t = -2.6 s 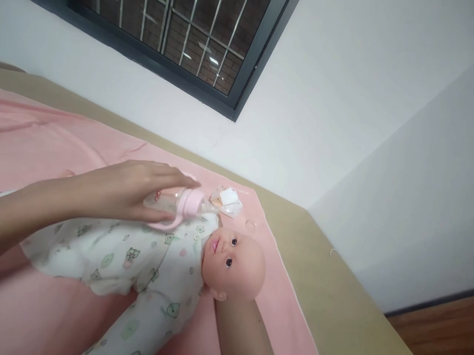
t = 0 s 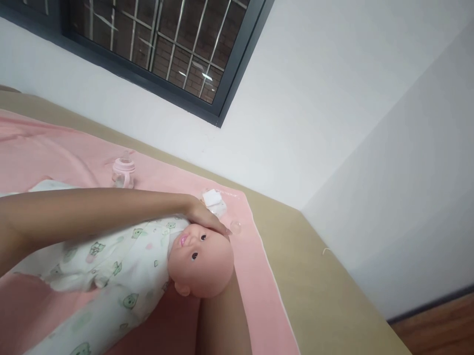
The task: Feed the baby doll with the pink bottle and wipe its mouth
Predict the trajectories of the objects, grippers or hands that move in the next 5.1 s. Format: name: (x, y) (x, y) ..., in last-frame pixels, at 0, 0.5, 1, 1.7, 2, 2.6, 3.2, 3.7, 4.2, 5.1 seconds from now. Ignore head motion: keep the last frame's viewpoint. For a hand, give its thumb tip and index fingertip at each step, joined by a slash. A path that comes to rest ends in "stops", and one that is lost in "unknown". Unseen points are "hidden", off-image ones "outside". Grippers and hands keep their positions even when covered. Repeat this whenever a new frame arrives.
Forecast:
baby doll in white patterned pajamas: (122, 258) (131, 262) (131, 257) (133, 255) (132, 254) (132, 263) (132, 264) (132, 263) (133, 261) (132, 258)
white wipe: (212, 198) (212, 198) (212, 198) (208, 194) (207, 191) (178, 235) (181, 245) (183, 238) (189, 232) (194, 229)
left hand: (231, 236)/(226, 243) (233, 245)/(226, 248) (227, 222)/(213, 231) (211, 207)/(210, 202) (205, 205)/(206, 198) (180, 241)/(186, 240) (179, 246)/(187, 252) (176, 238)/(188, 244) (185, 235)/(192, 241) (194, 235)/(199, 239)

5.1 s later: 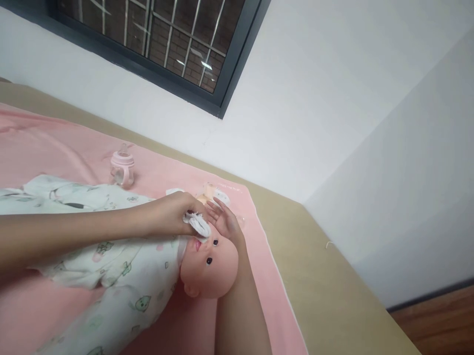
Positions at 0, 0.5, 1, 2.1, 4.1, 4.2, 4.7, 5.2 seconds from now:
baby doll in white patterned pajamas: (135, 254) (135, 257) hidden (134, 257) hidden (135, 252) (124, 241) (124, 241)
white wipe: (198, 225) (199, 231) (199, 223) (184, 235) (197, 214) (196, 203) (185, 193) (215, 191)
left hand: (199, 233)/(204, 236) (196, 238)/(204, 242) (201, 233)/(205, 235) (177, 234)/(192, 244) (195, 219)/(208, 220) (199, 214)/(208, 202) (191, 206)/(196, 185) (143, 161)/(150, 157)

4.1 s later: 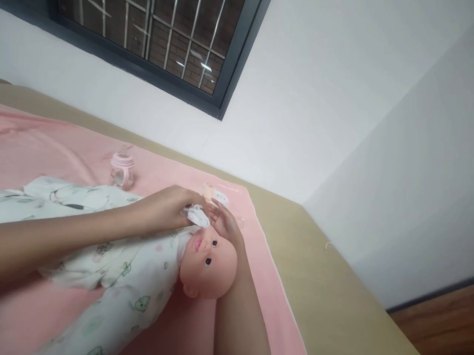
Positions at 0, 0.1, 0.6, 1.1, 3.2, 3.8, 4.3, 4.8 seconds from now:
pink baby bottle with handles: (122, 169) (122, 169) (122, 169) (122, 169) (120, 168) (126, 158) (149, 181) (148, 195)
baby doll in white patterned pajamas: hidden (135, 252) (124, 241) stops
white wipe: (197, 215) (196, 204) (184, 194) (215, 192) (203, 200) (203, 200) (203, 200) hidden
clear plastic bottle cap: hidden hidden hidden (226, 216) (241, 218) (254, 198) (197, 169) (162, 180)
left hand: (195, 220)/(208, 221) (199, 215)/(208, 203) (190, 207)/(195, 186) (144, 163)/(150, 158) (119, 173)/(128, 159) (128, 163)/(130, 148) (140, 190)/(162, 167) (147, 205)/(165, 161)

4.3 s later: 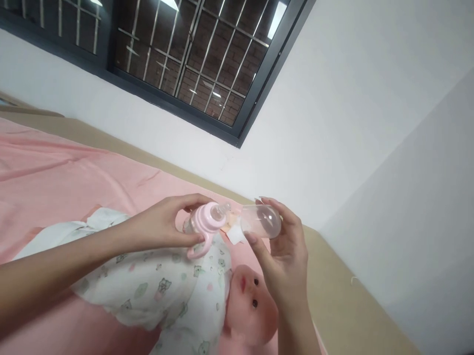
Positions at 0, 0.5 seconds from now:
pink baby bottle with handles: (203, 221) (206, 236)
clear plastic bottle cap: (261, 221) (235, 232)
left hand: (204, 234)/(217, 210) (217, 251)/(224, 207)
right hand: (249, 234)/(269, 204) (214, 249)/(233, 208)

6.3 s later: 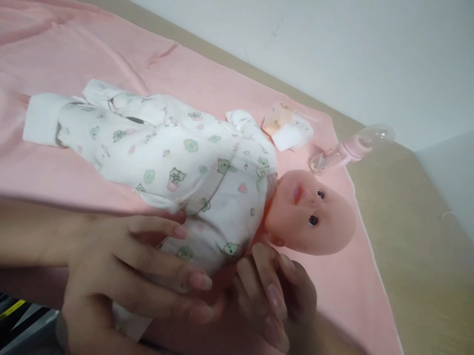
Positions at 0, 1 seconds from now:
left hand: (139, 294)/(143, 353) outside

